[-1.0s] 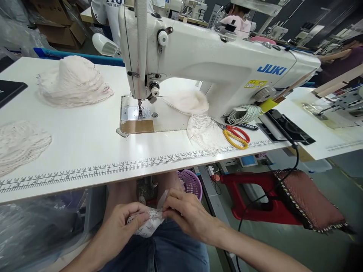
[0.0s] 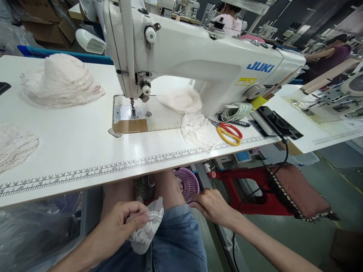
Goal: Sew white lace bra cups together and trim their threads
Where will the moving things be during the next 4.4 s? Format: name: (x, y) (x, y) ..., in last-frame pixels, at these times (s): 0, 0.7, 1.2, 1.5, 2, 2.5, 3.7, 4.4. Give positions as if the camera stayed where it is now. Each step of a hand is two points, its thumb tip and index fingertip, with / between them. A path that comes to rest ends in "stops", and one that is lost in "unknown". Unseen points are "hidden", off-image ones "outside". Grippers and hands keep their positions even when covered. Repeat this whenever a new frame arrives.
white lace bra cup: (146, 228) (144, 235) (148, 230) (152, 235) (150, 237) (145, 232) (144, 234) (149, 113)
left hand: (154, 213)/(151, 227) (153, 218)/(147, 231) (152, 224)/(147, 233) (159, 224)/(156, 234) (149, 250)/(145, 246) (139, 234)/(128, 251) (139, 246)/(132, 249) (139, 115)/(141, 125)
right hand: (193, 199)/(196, 204) (161, 229)/(153, 209) (184, 198)/(186, 204) (179, 226)/(171, 192) (166, 241)/(162, 235) (160, 232)/(158, 229) (161, 256)/(153, 236) (166, 118)/(170, 118)

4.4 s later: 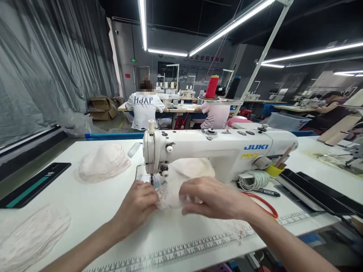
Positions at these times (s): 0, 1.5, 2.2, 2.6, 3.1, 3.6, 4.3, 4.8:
white lace bra cup: (166, 196) (158, 187) (154, 182) (155, 183) (155, 181) outside outside outside
white lace bra cup: (233, 223) (233, 223) (233, 223) (233, 223) (233, 223) (233, 223) (233, 223) (236, 215)
left hand: (157, 197)/(158, 206) (145, 188)/(155, 183) (149, 187)/(156, 187) (146, 186)/(154, 186) (136, 185)/(147, 184) outside outside unknown
right hand: (182, 206)/(186, 203) (160, 184)/(162, 186) (154, 204)/(155, 192) (155, 196)/(156, 189) (160, 187)/(157, 190) outside outside (195, 219)/(204, 202)

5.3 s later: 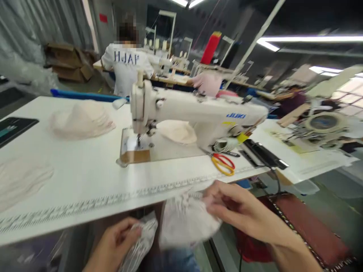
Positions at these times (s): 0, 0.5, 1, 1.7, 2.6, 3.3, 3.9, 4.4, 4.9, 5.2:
white lace bra cup: (142, 239) (129, 245) (125, 262) outside outside outside outside outside outside outside
white lace bra cup: (186, 221) (140, 262) outside outside outside outside outside outside outside outside
left hand: (147, 230)/(142, 241) (137, 244)/(148, 234) (132, 264)/(141, 253) outside outside outside outside outside outside outside
right hand: (205, 206)/(204, 208) (138, 240)/(140, 241) (137, 257)/(140, 253) outside/(121, 263) outside outside outside outside outside outside

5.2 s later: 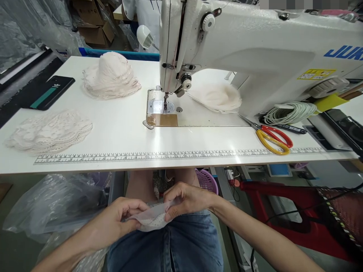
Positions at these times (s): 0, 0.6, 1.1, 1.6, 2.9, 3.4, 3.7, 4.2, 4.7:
white lace bra cup: (152, 216) (157, 225) (160, 226) (157, 226) (153, 215) (155, 211) (157, 211) (158, 217) (158, 217)
white lace bra cup: (154, 223) (158, 233) (161, 233) (158, 233) (156, 221) (159, 216) (160, 216) (161, 223) (161, 223)
left hand: (144, 226)/(156, 219) (151, 236)/(154, 237) (153, 239)/(159, 240) (152, 236)/(155, 237) (153, 223)/(156, 218) (156, 214)/(155, 217) (158, 211)/(158, 218) (160, 221)/(162, 221) (157, 221)/(159, 222)
right hand: (167, 224)/(165, 218) (172, 238)/(168, 228) (179, 237)/(173, 225) (169, 234)/(165, 228) (161, 225)/(165, 220) (163, 221)/(167, 217) (165, 222)/(169, 217) (167, 228)/(167, 221) (166, 227)/(169, 220)

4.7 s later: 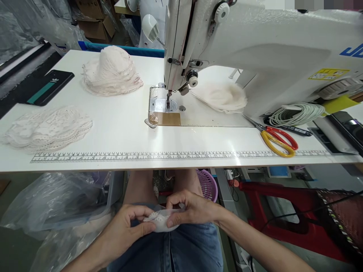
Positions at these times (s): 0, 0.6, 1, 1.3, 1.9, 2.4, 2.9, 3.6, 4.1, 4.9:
white lace bra cup: (159, 219) (160, 218) (161, 218) (160, 218) (160, 219) (160, 218) (160, 215) (155, 216) (153, 215) (149, 204)
white lace bra cup: (162, 225) (162, 224) (163, 225) (162, 225) (161, 226) (161, 225) (163, 221) (158, 222) (158, 223) (231, 135)
left hand: (159, 223)/(160, 224) (160, 217)/(162, 218) (160, 218)/(160, 221) (159, 214)/(158, 221) (158, 216)/(157, 223) (160, 218)/(161, 219) (158, 219)/(161, 214) (155, 212)/(152, 205) (155, 212)/(154, 210) (152, 198)/(153, 187)
right hand: (169, 231)/(170, 222) (172, 237)/(171, 223) (171, 231)/(172, 223) (169, 239)/(171, 224) (168, 237)/(171, 226) (172, 232)/(171, 225) (168, 223)/(172, 219) (161, 227)/(158, 207) (157, 218)/(161, 212) (244, 140)/(243, 140)

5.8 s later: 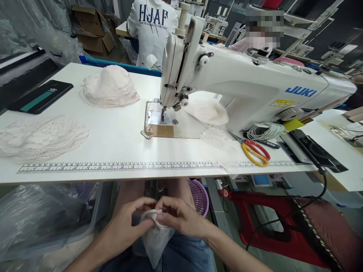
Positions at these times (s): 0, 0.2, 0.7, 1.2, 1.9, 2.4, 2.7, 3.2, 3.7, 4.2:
white lace bra cup: (155, 236) (154, 225) (154, 224) (150, 221) (150, 220) (147, 220) (151, 220) (148, 219) (156, 218) (163, 219)
left hand: (153, 217)/(157, 202) (142, 209)/(146, 222) (158, 218)/(156, 225) (158, 212)/(156, 221) (156, 210)/(155, 218) (156, 209)/(153, 221) (153, 208)/(153, 217) (155, 209)/(153, 220) (163, 207)/(158, 221) (173, 211)/(169, 223)
right hand: (157, 218)/(159, 218) (159, 214)/(162, 216) (161, 213)/(164, 219) (165, 213)/(162, 214) (167, 206)/(167, 213) (160, 214)/(158, 217) (170, 202)/(170, 209) (164, 212)/(163, 218) (201, 204)/(198, 212) (176, 217)/(172, 218)

